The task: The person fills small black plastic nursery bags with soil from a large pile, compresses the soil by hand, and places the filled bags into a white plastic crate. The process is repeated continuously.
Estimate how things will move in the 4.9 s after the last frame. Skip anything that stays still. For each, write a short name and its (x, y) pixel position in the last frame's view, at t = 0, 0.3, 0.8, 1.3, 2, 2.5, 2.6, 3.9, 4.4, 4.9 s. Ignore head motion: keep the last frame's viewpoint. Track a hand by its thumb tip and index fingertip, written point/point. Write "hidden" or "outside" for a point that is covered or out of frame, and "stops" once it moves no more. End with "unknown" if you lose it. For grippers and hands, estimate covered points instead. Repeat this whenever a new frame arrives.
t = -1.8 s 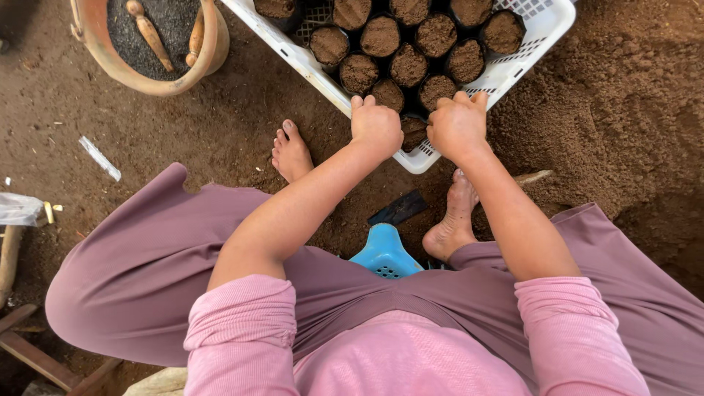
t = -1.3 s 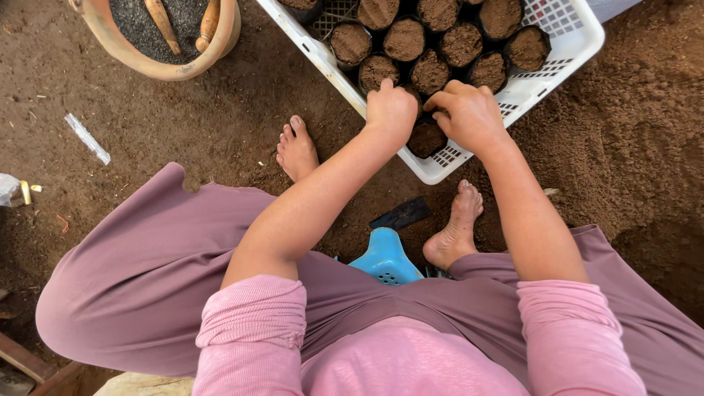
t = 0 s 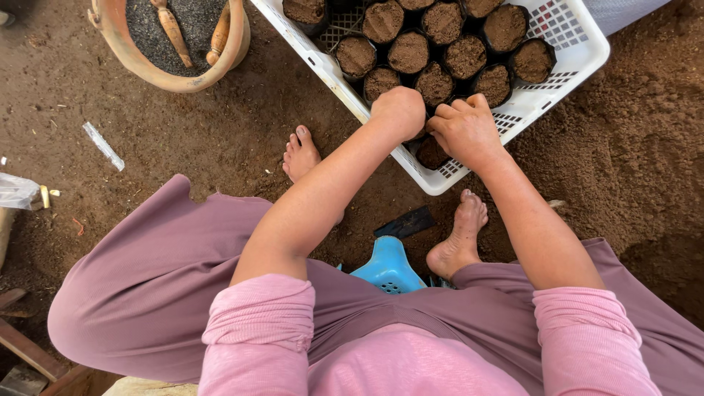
black plastic nursery bag: (405, 223) (405, 223) (405, 223) (405, 223) (405, 223) (405, 223) (405, 223) (405, 223) (405, 223) (396, 203)
left hand: (410, 115)/(407, 112) (417, 104)/(414, 110) (410, 104)/(405, 110) (372, 81)/(372, 76) (395, 57)/(386, 44) (396, 68)/(393, 74) (396, 66)/(392, 73) (376, 28)/(376, 39) (377, 34)/(378, 43) outside
right hand: (435, 131)/(433, 127) (432, 127)/(431, 124) (431, 127)/(432, 123) (417, 78)/(409, 75) (420, 79)/(420, 77) (415, 81)/(416, 80) (414, 82)/(415, 81) (395, 62)/(393, 61) (397, 69)/(394, 59) (407, 202)/(395, 179)

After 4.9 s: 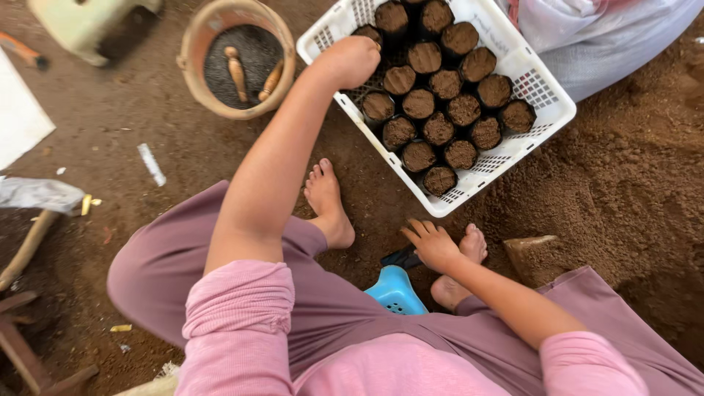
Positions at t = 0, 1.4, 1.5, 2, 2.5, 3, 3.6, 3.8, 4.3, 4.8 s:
black plastic nursery bag: (403, 257) hidden hidden (529, 204) outside outside outside outside outside outside
left hand: (375, 52)/(372, 60) (438, 226)/(434, 231) (441, 228)/(438, 231) (502, 211)/(492, 195) outside outside outside outside outside outside
right hand: (416, 254)/(405, 233) (430, 236)/(427, 222) (432, 235)/(429, 223) (533, 215)/(537, 201) outside outside outside outside outside outside

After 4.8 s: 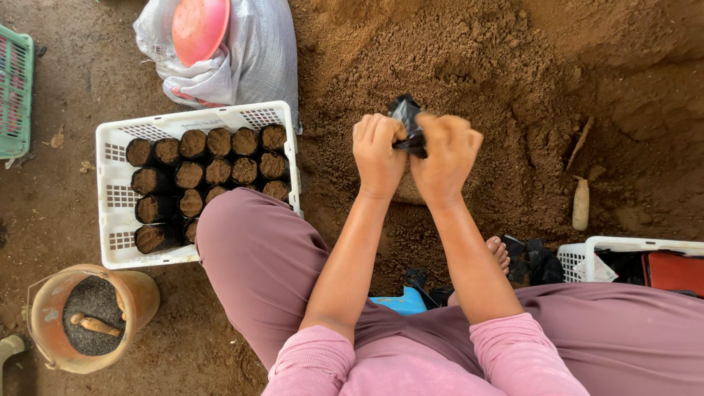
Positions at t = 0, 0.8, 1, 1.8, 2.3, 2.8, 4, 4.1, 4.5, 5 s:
black plastic nursery bag: (408, 124) (426, 135) (430, 132) (434, 128) (433, 158) (442, 171) (454, 133) (453, 131) (427, 134) (422, 146)
left hand: (401, 128)/(395, 130) (412, 128)/(399, 131) (415, 130)/(404, 135) (418, 127)/(409, 130) (417, 150)/(420, 138) (426, 158)/(436, 159) (432, 138)/(437, 125) (433, 137)/(443, 119) (413, 133)/(422, 120) (408, 151)/(419, 129)
right hand: (425, 136)/(432, 129) (442, 132)/(460, 136) (445, 132)/(461, 140) (454, 131)/(464, 142) (560, 149)/(567, 150) (548, 111)/(547, 129) (475, 109)/(473, 99) (464, 130)/(465, 112) (457, 119)/(458, 113) (443, 122)/(447, 117)

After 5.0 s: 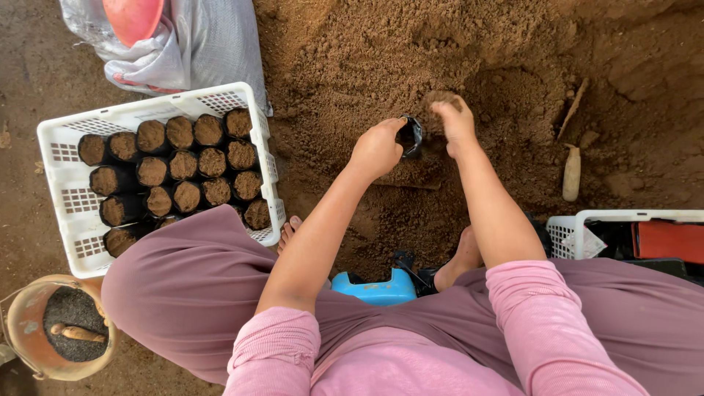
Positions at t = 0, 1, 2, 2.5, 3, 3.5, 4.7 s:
black plastic nursery bag: (408, 136) (410, 138) (478, 170) (490, 174) (506, 165) (511, 164) (513, 152)
left hand: (393, 144)/(404, 116) (393, 137)/(403, 117) (395, 135)/(461, 118) (407, 137)/(473, 124) (416, 141)/(472, 105) (430, 133)/(491, 112) (457, 137)/(496, 120)
right hand: (432, 104)/(436, 97) (403, 160)/(412, 161) (486, 162)/(483, 150) (491, 175)/(491, 166) (506, 168)/(508, 153) (511, 182)/(525, 142) (536, 168)/(548, 139)

